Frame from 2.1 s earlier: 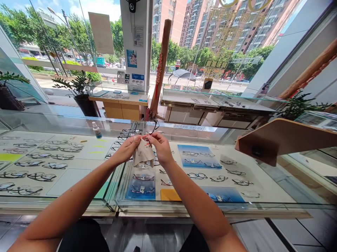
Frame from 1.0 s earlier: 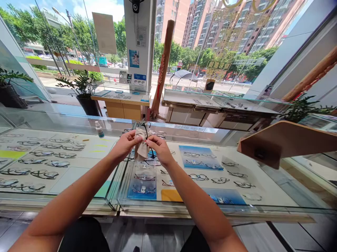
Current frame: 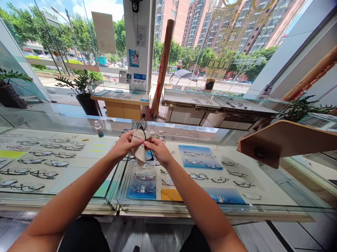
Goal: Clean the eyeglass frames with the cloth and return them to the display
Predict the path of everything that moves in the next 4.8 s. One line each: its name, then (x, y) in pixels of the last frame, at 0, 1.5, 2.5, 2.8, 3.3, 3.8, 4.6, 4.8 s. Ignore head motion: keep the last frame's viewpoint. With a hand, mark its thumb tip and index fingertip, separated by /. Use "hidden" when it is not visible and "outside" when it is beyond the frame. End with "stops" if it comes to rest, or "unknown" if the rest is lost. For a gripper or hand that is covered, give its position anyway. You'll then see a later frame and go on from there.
beige cleaning cloth: (140, 147) (137, 145) (136, 148) (141, 142) (147, 153) (145, 155) (144, 154) (138, 145)
black half-rim eyeglasses: (145, 142) (145, 144) (144, 145) (152, 135) (151, 135) (148, 135) (150, 134) (149, 137)
left hand: (145, 141)/(143, 138) (145, 142)/(142, 140) (142, 135)/(139, 140) (136, 129)/(140, 134) (147, 142)/(148, 152) (151, 144)/(148, 149) (150, 143)/(149, 146) (141, 132)/(139, 138)
right hand: (144, 142)/(142, 144) (144, 145)/(143, 149) (143, 146)/(142, 150) (153, 135)/(151, 141) (153, 135)/(151, 140) (148, 137)/(147, 141) (149, 136)/(147, 139) (154, 133)/(152, 136)

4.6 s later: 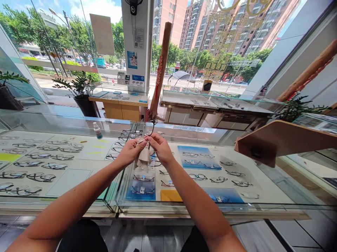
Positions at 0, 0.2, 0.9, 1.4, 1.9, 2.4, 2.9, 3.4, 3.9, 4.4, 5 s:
beige cleaning cloth: (143, 155) (137, 146) (87, 144) (88, 147) (77, 151) stops
black half-rim eyeglasses: (149, 135) (148, 138) (157, 132) (159, 131) (146, 138) (144, 141) (149, 135) (155, 97) (155, 99) (156, 95) (154, 93)
left hand: (150, 143)/(148, 146) (140, 133)/(139, 139) (87, 125)/(85, 123) (96, 125)/(85, 129) (143, 142)/(140, 123) (145, 145)/(145, 129) (144, 137)/(139, 122) (148, 106)/(128, 80) (151, 107)/(135, 87) (148, 104)/(132, 83) (148, 101)/(131, 80)
right hand: (148, 137)/(146, 140) (154, 134)/(151, 136) (160, 129)/(160, 134) (161, 129)/(160, 134) (149, 139)/(150, 144) (147, 143)/(150, 148) (172, 122)/(167, 130) (170, 114)/(181, 86) (165, 108)/(176, 94) (170, 105)/(179, 92) (170, 104)/(175, 90)

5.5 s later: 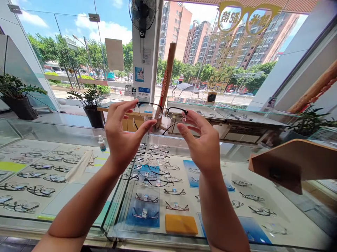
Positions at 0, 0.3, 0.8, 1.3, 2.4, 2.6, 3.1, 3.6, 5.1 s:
left hand: (156, 119)/(140, 101) (154, 120)/(141, 102) (149, 119)/(139, 104) (147, 118)/(139, 103) (148, 117)/(137, 103) (149, 117)/(137, 104) (155, 121)/(139, 105) (156, 121)/(140, 104) (154, 123)/(133, 101)
right hand: (177, 123)/(183, 110) (176, 123)/(185, 109) (177, 125)/(183, 108) (176, 125)/(182, 109) (178, 124)/(181, 108) (179, 124)/(181, 108) (179, 124)/(180, 109) (179, 124)/(180, 110) (190, 116)/(187, 110)

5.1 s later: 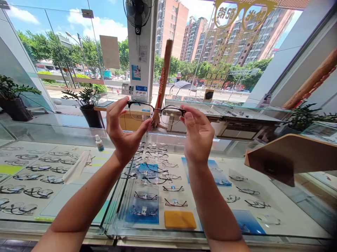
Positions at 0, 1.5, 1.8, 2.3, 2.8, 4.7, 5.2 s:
black half-rim eyeglasses: (156, 113) (160, 114) (158, 116) (162, 130) (161, 125) hidden (138, 143)
left hand: (150, 121)/(128, 99) (155, 122)/(138, 100) (154, 122)/(138, 99) (158, 136)/(154, 107) (152, 120)/(146, 114) unknown
right hand: (186, 113)/(183, 108) (187, 115)/(183, 112) (181, 120)/(178, 115) (162, 131)/(162, 134) (163, 126)/(162, 127) (176, 129)/(183, 149) (161, 142)/(188, 158)

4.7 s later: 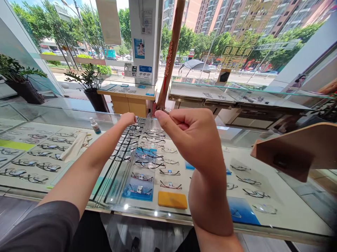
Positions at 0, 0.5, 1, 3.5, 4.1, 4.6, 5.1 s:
hinged glass display case door: (45, 193) (45, 193) (45, 193) outside outside stops
right hand: (158, 109)/(169, 134) (138, 124)/(172, 146) (111, 195)/(127, 200) (162, 164)/(170, 170) (180, 146)/(184, 151) (176, 146)/(181, 151) (177, 147)/(182, 152)

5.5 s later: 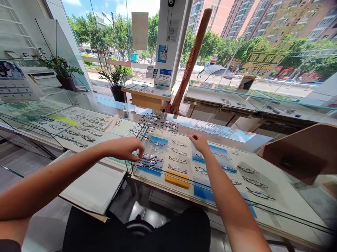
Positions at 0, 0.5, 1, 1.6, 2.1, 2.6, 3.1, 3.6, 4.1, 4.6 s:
dark thin-framed eyeglasses: (146, 162) (102, 181) (112, 159) (119, 154) (118, 154) (119, 155) (119, 156) (118, 155) (118, 155) hidden
left hand: (137, 159)/(138, 160) (98, 179)/(100, 181) (111, 159)/(110, 160) (120, 152)/(119, 155) (121, 151)/(121, 150) unknown

